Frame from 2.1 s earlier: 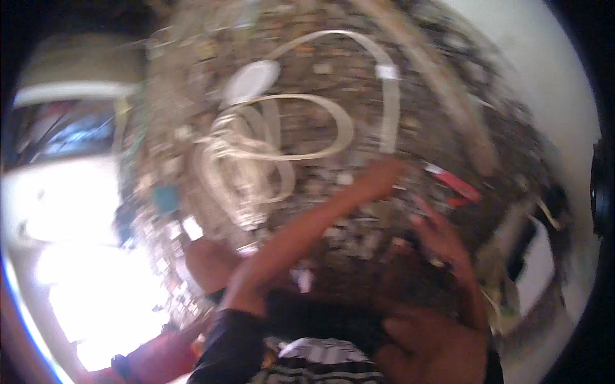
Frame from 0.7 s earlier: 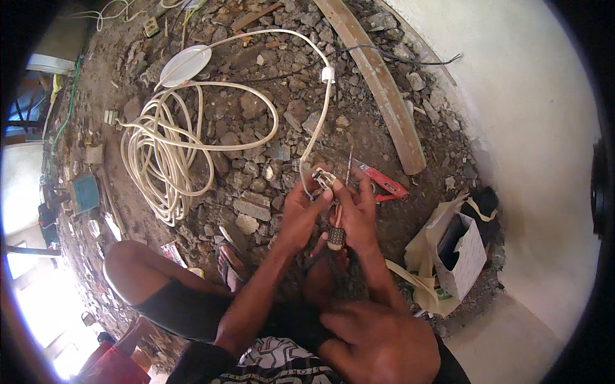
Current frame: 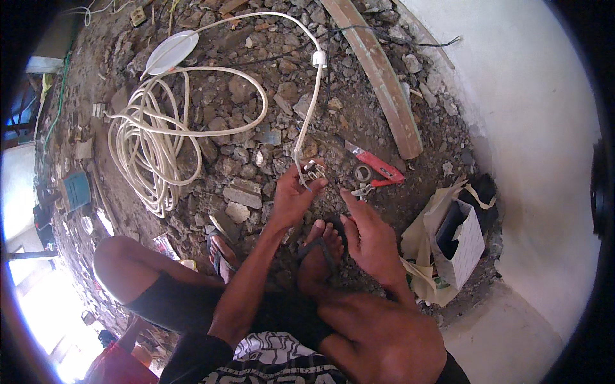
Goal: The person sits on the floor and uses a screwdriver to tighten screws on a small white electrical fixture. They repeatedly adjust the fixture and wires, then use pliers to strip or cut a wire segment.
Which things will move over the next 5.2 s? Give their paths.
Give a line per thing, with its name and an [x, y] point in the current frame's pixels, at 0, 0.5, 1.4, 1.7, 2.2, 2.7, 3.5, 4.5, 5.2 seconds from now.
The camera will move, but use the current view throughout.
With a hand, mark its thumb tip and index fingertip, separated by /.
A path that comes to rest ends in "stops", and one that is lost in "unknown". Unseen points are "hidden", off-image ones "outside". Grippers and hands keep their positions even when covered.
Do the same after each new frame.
white electrical plug insert: [312, 172] [312, 175] [307, 179] [309, 177] [309, 180] [311, 179] [283, 171] [340, 167] [290, 204]
orange-handled screwdriver: [338, 190] [336, 199] [327, 199] [324, 199] [323, 201] [324, 201] hidden hidden [353, 207]
red utility knife: [377, 164] [377, 164] [377, 164] [377, 164] [377, 164] [377, 164] [377, 164] [377, 164] [356, 152]
white lamp cable with plug cover: [319, 60] [319, 61] [320, 65] [320, 64] [321, 66] [323, 67] [314, 62] [329, 67] [305, 70]
left hand: [323, 181]/[321, 164] [319, 182]/[314, 166] [310, 187]/[307, 169] [311, 186]/[307, 169] [305, 190]/[307, 170] [304, 189]/[309, 172] [304, 178]/[296, 166] [313, 184]/[326, 175] [289, 149]/[297, 134]
right hand: [347, 222]/[347, 193] [346, 228]/[347, 199] [336, 230]/[334, 201] [333, 238]/[331, 202] [333, 235]/[331, 203] [332, 230]/[329, 203] [344, 202]/[341, 179] [333, 184]/[337, 185] [360, 168]/[362, 150]

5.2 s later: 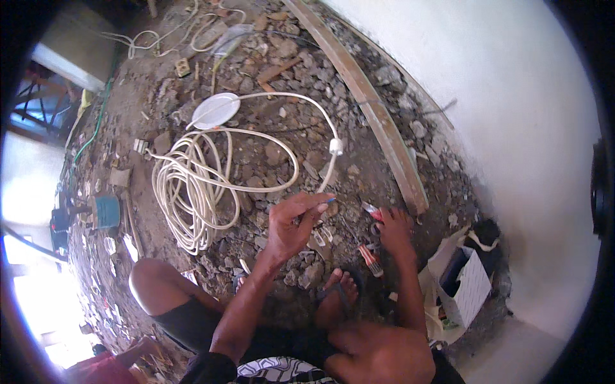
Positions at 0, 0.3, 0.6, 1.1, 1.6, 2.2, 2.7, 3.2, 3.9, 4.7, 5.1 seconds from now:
red utility knife: [376, 213] [394, 213] [378, 215] [310, 221] [316, 223] [325, 216] [327, 218] [328, 220] [327, 227] [349, 208] [329, 221]
white lamp cable with plug cover: [336, 146] [324, 153] [312, 177] [321, 152] [332, 154] [339, 150] [343, 148] [351, 160] [354, 158] stops
left hand: [321, 208]/[328, 196] [334, 207]/[332, 198] [324, 219]/[324, 212] [292, 213]/[296, 206] [306, 223]/[310, 214] [314, 222]/[320, 215] [314, 220]/[320, 214] [309, 217]/[314, 211] [312, 225]/[319, 220] [311, 215]/[316, 213] [311, 216]/[318, 212]
right hand: [379, 227]/[382, 211] [391, 218]/[392, 212] [396, 203]/[390, 196] [311, 234]/[311, 209] [313, 231]/[319, 208] [326, 223]/[327, 203] [344, 212]/[342, 196] [328, 234]/[331, 208] [326, 237]/[329, 210] [350, 219]/[349, 193] [328, 233]/[331, 205]

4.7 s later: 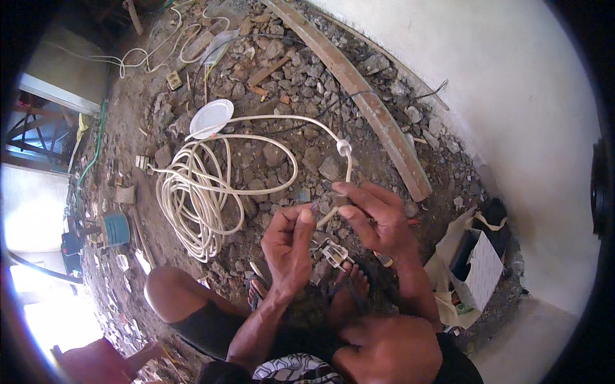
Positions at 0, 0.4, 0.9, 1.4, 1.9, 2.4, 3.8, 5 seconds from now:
red utility knife: [342, 201] [324, 215] [323, 214] [343, 201] [316, 220] [318, 216] [355, 211] [345, 210]
white lamp cable with plug cover: [344, 148] [345, 151] [345, 151] [352, 156] [353, 155] [354, 156] stops
left hand: [306, 211]/[311, 210] [307, 212]/[313, 208] [303, 217]/[311, 220] [301, 218]/[303, 210] [302, 217]/[307, 211] [306, 216]/[310, 217] [312, 224]/[311, 223] [319, 221]/[312, 221]
right hand: [345, 211]/[340, 186] [325, 227]/[324, 200] [324, 223]/[322, 200] [344, 210]/[339, 191] [321, 231]/[317, 203] [320, 223]/[317, 200] [329, 219]/[324, 215] [334, 203]/[333, 201]

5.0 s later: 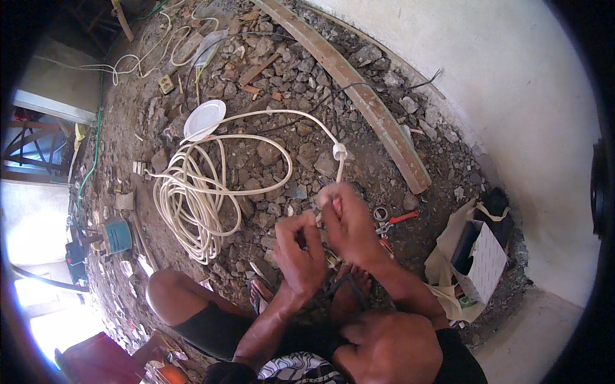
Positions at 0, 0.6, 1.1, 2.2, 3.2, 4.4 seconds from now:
white electrical plug insert: [325, 260] [325, 260] [341, 233] [377, 220] [377, 219] [382, 211]
red utility knife: [338, 205] [397, 198] [394, 191] stops
white lamp cable with plug cover: [339, 152] [342, 151] [343, 151] [353, 148] stops
left hand: [311, 219]/[304, 219] [306, 211]/[310, 202] [309, 224]/[319, 209] [344, 234]/[338, 231] [339, 229]/[354, 224] [345, 232]/[363, 221]
right hand: [326, 199]/[325, 197] [390, 201]/[399, 191] [345, 239]/[339, 218] [385, 222]/[372, 210] [380, 215]/[365, 212] [388, 203]/[372, 205]

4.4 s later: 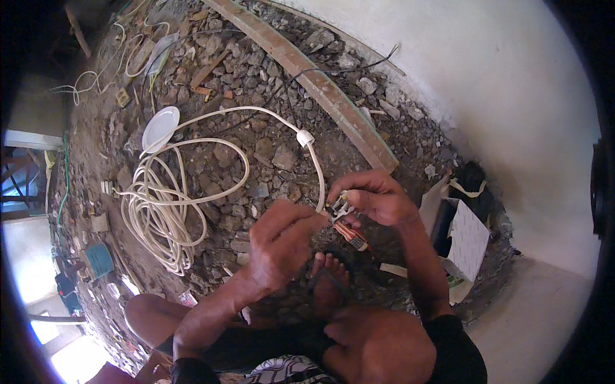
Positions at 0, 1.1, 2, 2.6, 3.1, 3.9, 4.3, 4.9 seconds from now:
white electrical plug insert: [340, 205] [345, 212] [346, 208] [351, 208] [338, 189] [183, 121] [62, 149] [44, 196]
white lamp cable with plug cover: [305, 137] [306, 138] [307, 138] [302, 140] [299, 131] [130, 175] [85, 223] [71, 220]
left hand: [306, 230]/[322, 218] [309, 227]/[321, 221] [316, 219]/[324, 214] [331, 219]/[335, 198] [328, 219]/[330, 176] [156, 164]/[212, 91] [86, 102]/[149, 88] [79, 172]/[87, 158]
right hand: [348, 195]/[332, 199] [351, 201]/[337, 205] [352, 198]/[339, 201] [358, 196]/[344, 194] [337, 201]/[360, 172] [202, 184]/[213, 173] [109, 223]/[79, 204] [77, 235]/[47, 227]

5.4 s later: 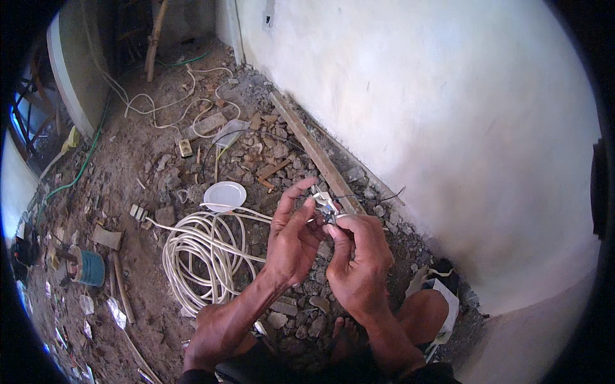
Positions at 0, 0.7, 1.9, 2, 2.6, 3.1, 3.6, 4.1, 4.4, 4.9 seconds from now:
white electrical plug insert: [325, 204] [316, 206] [314, 207] [314, 206] [313, 207] [305, 208] [304, 206] [309, 208] [303, 208] [300, 203]
white lamp cable with plug cover: [266, 217] [265, 214] [266, 212] [266, 211] [264, 211] [253, 208] stops
left hand: [305, 202]/[315, 183] [301, 203]/[316, 192] [298, 206]/[311, 192] [298, 206]/[311, 192] [298, 207]/[310, 193] [301, 211]/[305, 194] [302, 211]/[307, 196] [308, 214]/[313, 197] [302, 213]/[308, 196] [300, 207]/[303, 192]
right hand: [340, 228]/[341, 222] [334, 223]/[331, 219] [325, 223]/[327, 223] [326, 223]/[327, 223] [322, 222]/[332, 222] [311, 233]/[319, 225] [308, 233]/[311, 234] [317, 230]/[314, 242] [311, 233]/[311, 234] [309, 227]/[313, 223]

